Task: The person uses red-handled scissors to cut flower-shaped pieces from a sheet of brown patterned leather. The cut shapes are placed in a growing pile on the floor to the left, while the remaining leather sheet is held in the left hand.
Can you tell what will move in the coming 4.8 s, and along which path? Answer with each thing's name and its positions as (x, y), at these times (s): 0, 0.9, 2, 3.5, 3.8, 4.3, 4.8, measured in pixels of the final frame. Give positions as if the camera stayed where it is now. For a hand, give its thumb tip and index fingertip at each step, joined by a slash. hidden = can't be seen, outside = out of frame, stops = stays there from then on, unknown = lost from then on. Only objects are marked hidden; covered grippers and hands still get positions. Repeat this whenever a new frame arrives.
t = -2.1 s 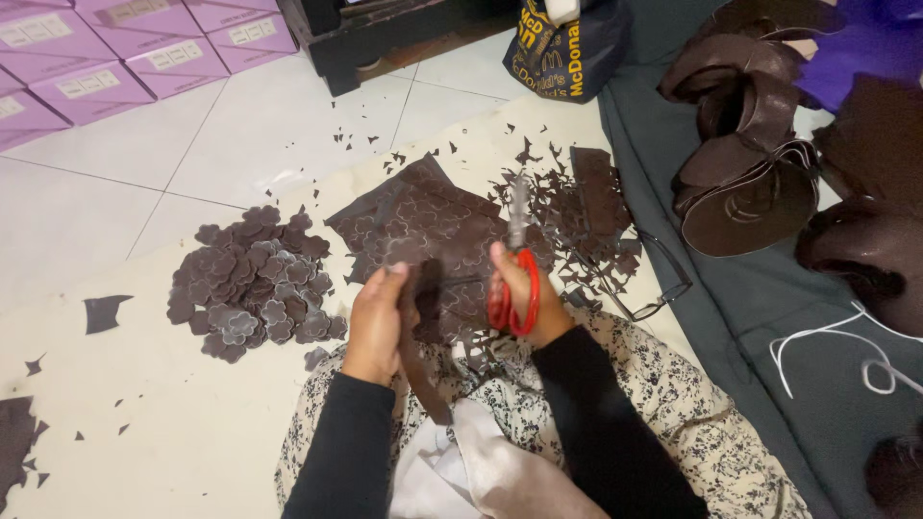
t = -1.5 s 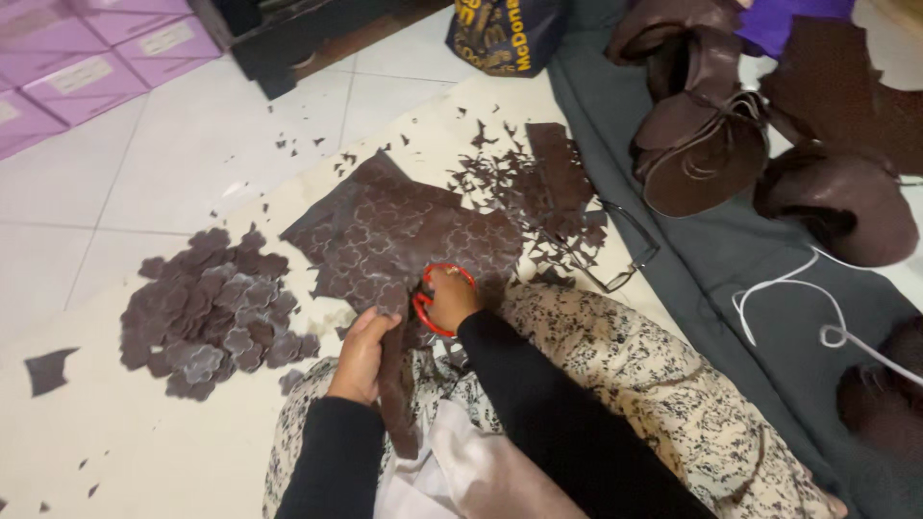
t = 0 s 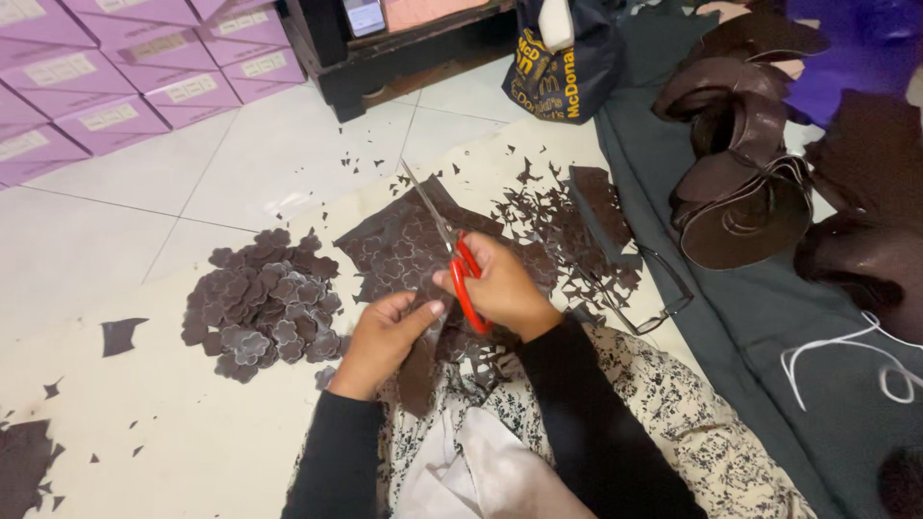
red-handled scissors: (451, 245) (515, 251) (464, 310) (449, 307) stops
brown leather strip with flower outlines: (424, 343) (428, 299) (338, 298) (317, 289) (317, 288) (301, 290) (297, 291)
left hand: (436, 304)/(439, 301) (447, 310)/(463, 254) (408, 258)/(413, 271) (397, 265)/(397, 282) (401, 263)/(401, 269) (396, 276)/(399, 292) (397, 281)/(400, 286)
right hand: (434, 273)/(445, 260) (486, 281)/(502, 275) (442, 325)/(453, 330) (434, 322)/(450, 339) (436, 321)/(450, 340) (438, 333)/(458, 347) (438, 329)/(458, 349)

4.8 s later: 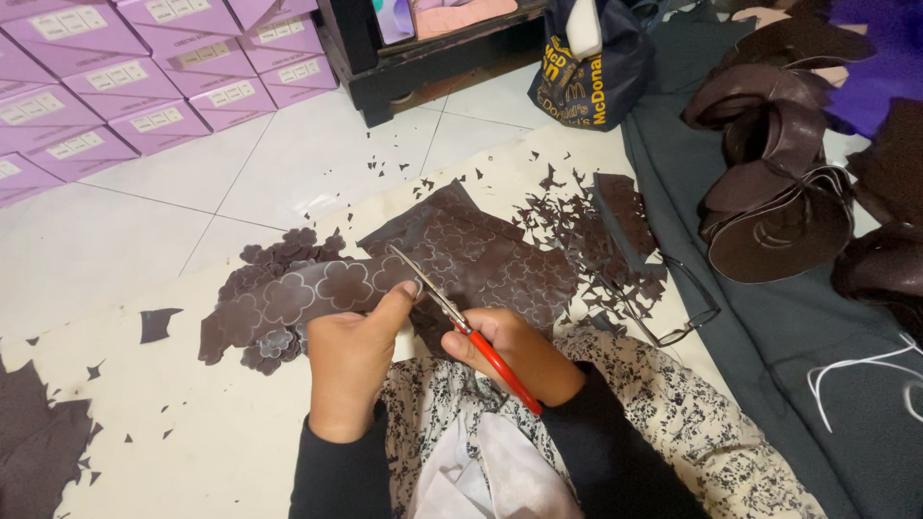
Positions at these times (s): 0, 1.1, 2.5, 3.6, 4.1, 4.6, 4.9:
brown leather strip with flower outlines: (307, 293) (367, 317) (347, 259) (353, 247) (361, 242) (365, 240) (368, 241)
left hand: (405, 288)/(408, 294) (423, 278)/(437, 291) (390, 270)/(394, 263) (392, 270)/(396, 261) (403, 280)/(404, 267) (411, 284)/(409, 262) (408, 287)/(405, 261)
right hand: (443, 338)/(463, 359) (441, 319)/(442, 341) (437, 333)/(446, 348) (438, 332)/(454, 354) (441, 348)/(449, 355) (444, 349)/(455, 352) (446, 346)/(459, 359)

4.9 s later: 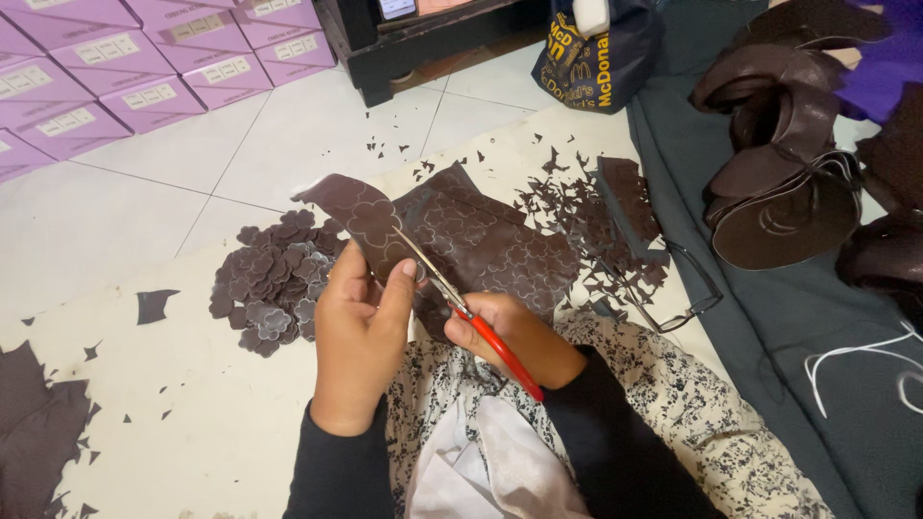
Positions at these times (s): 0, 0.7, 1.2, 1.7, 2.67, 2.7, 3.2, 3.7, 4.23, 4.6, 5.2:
red-handled scissors: (466, 310) (465, 320) (467, 307) (465, 299) (515, 264) (505, 270) (460, 305) stops
brown leather strip with flower outlines: (366, 218) (363, 235) (335, 211) (333, 232) (451, 241) (437, 240) (384, 220) (419, 228) stops
left hand: (408, 267)/(405, 240) (398, 273)/(383, 221) (412, 271)/(385, 224) (410, 261)/(384, 232) (431, 270)/(437, 264) (422, 265)/(428, 259) (380, 249)/(387, 248) (400, 259)/(404, 259) (401, 260)/(407, 262) (399, 259)/(408, 262) (405, 259)/(417, 252)
right hand: (447, 330)/(460, 343) (447, 348)/(463, 350) (451, 323)/(463, 345) (448, 314)/(466, 340) (484, 280)/(482, 295) (476, 286)/(475, 300) (443, 325)/(451, 344) (443, 337)/(456, 339) (445, 329)/(454, 339) (449, 323)/(462, 343) (451, 335)/(453, 348)

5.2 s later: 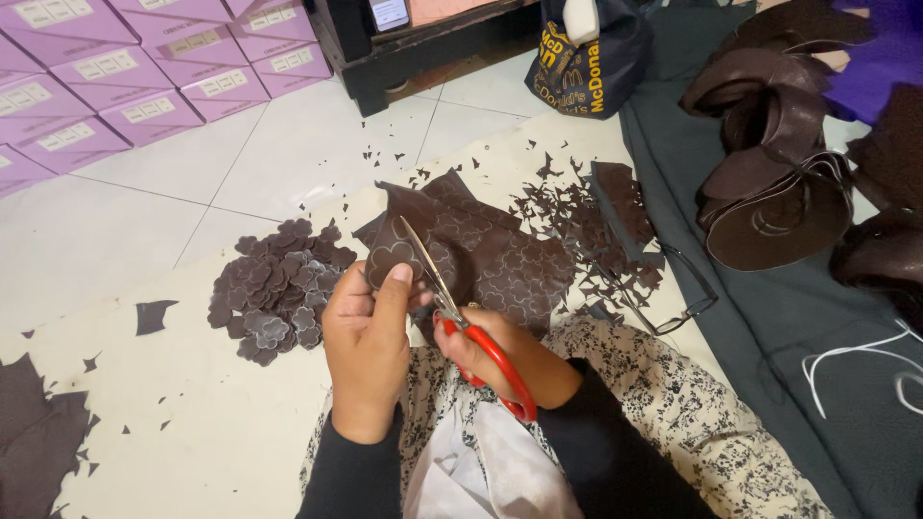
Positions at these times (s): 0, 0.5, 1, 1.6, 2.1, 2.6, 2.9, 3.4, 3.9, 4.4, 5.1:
brown leather strip with flower outlines: (412, 235) (417, 236) (413, 239) (410, 250) (424, 250) (419, 249) (420, 247) (412, 237) (416, 255) stops
left hand: (399, 269)/(411, 262) (399, 267)/(410, 262) (393, 271)/(407, 265) (387, 280)/(401, 279) (398, 282)/(412, 280) (394, 277)/(408, 274) (396, 272)/(410, 268) (403, 281)/(401, 269) (410, 286)/(410, 280) (405, 284)/(409, 280) (413, 290)/(410, 266)
right hand: (445, 341)/(449, 353) (440, 343)/(452, 348) (442, 343)/(452, 349) (441, 346)/(464, 353) (443, 351)/(464, 353) (444, 348)/(463, 351) (445, 331)/(454, 355) (446, 337)/(463, 346) (447, 344)/(456, 361) (445, 348)/(458, 355) (450, 347)/(469, 352)

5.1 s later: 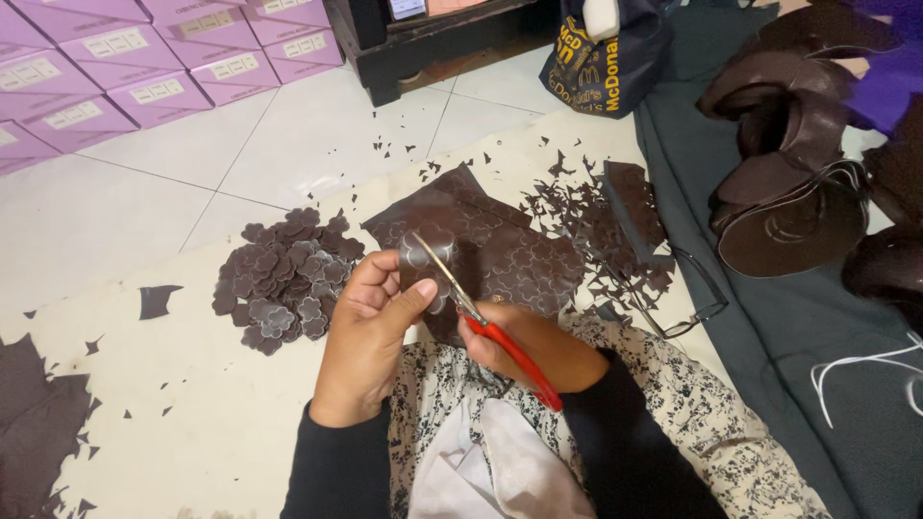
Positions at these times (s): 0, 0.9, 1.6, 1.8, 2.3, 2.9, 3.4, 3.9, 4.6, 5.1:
brown leather strip with flower outlines: (431, 242) (433, 244) (424, 222) (419, 235) (424, 238) (422, 252) (438, 237) (437, 245) (448, 243) (445, 244)
left hand: (428, 284)/(425, 260) (437, 285)/(430, 282) (428, 277)/(419, 275) (426, 278)/(419, 274) (420, 272)/(423, 272) (410, 277)/(413, 273) (426, 268)/(435, 264) (416, 274)/(425, 278) (420, 266)/(429, 255) (411, 271)/(425, 262)
right hand: (464, 343)/(481, 349) (486, 360)/(483, 364) (466, 329)/(482, 352) (466, 333)/(484, 351) (463, 331)/(487, 346) (452, 338)/(479, 347) (452, 326)/(465, 336) (455, 337)/(480, 343) (452, 334)/(464, 339) (450, 336)/(469, 349)

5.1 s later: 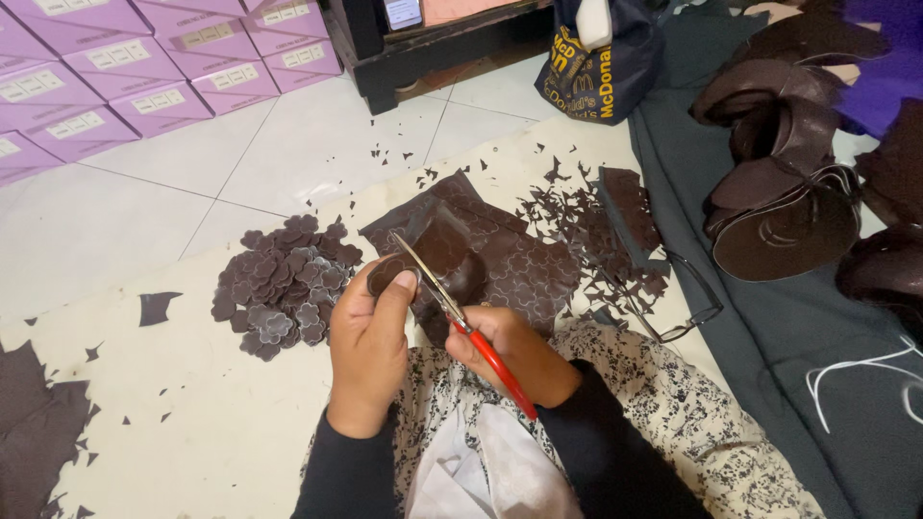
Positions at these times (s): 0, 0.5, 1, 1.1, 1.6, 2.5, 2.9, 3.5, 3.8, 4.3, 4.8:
red-handled scissors: (459, 319) (464, 314) (473, 304) (476, 303) (476, 311) (471, 315) (468, 317) (465, 315) stops
brown leather strip with flower outlines: (440, 252) (438, 273) (452, 255) (454, 254) (455, 265) (454, 268) (455, 272) (463, 274) (463, 274) (461, 272) (444, 269)
left hand: (407, 279)/(420, 270) (410, 270)/(427, 263) (427, 260)/(440, 258) (428, 256)/(441, 256) (434, 266)/(444, 262) (427, 275)/(438, 270) (422, 272)/(444, 254) (417, 275)/(440, 260) (422, 272)/(444, 251) (423, 274)/(449, 255) (404, 261)/(420, 253)
right hand: (446, 343)/(465, 356) (447, 332)/(462, 349) (460, 326)/(471, 340) (464, 320)/(482, 343) (459, 343)/(480, 345) (460, 344)/(467, 347) (457, 344)/(465, 356) (459, 339)/(466, 353) (452, 331)/(457, 350) (452, 331)/(457, 349) (451, 330)/(468, 351)

